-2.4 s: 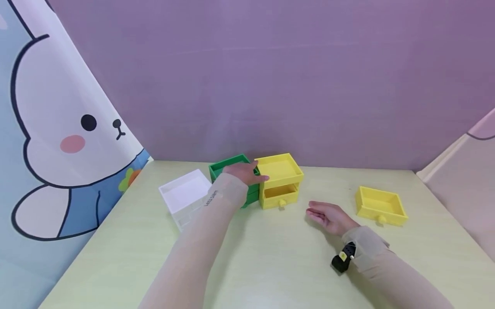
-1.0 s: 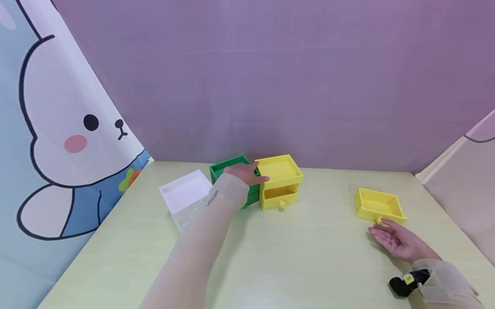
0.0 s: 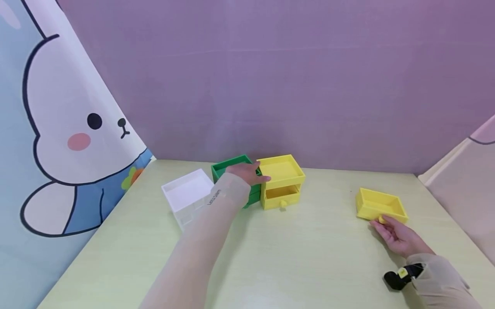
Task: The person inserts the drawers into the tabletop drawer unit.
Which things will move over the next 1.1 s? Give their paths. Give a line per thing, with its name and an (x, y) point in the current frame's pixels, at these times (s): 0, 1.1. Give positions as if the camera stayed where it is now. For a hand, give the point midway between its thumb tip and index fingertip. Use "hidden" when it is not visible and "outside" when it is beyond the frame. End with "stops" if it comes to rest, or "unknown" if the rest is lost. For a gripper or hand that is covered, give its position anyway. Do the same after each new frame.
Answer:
yellow plastic drawer with knob: (381, 206) (361, 209)
right hand: (378, 217) (365, 220)

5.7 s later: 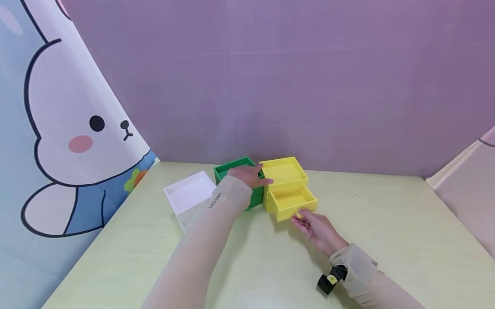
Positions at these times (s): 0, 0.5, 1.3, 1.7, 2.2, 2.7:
yellow plastic drawer with knob: (293, 202) (291, 202) (290, 200) (290, 200) (289, 198) (289, 191)
right hand: (295, 214) (292, 212) (293, 211) (292, 211) (290, 207) (290, 197)

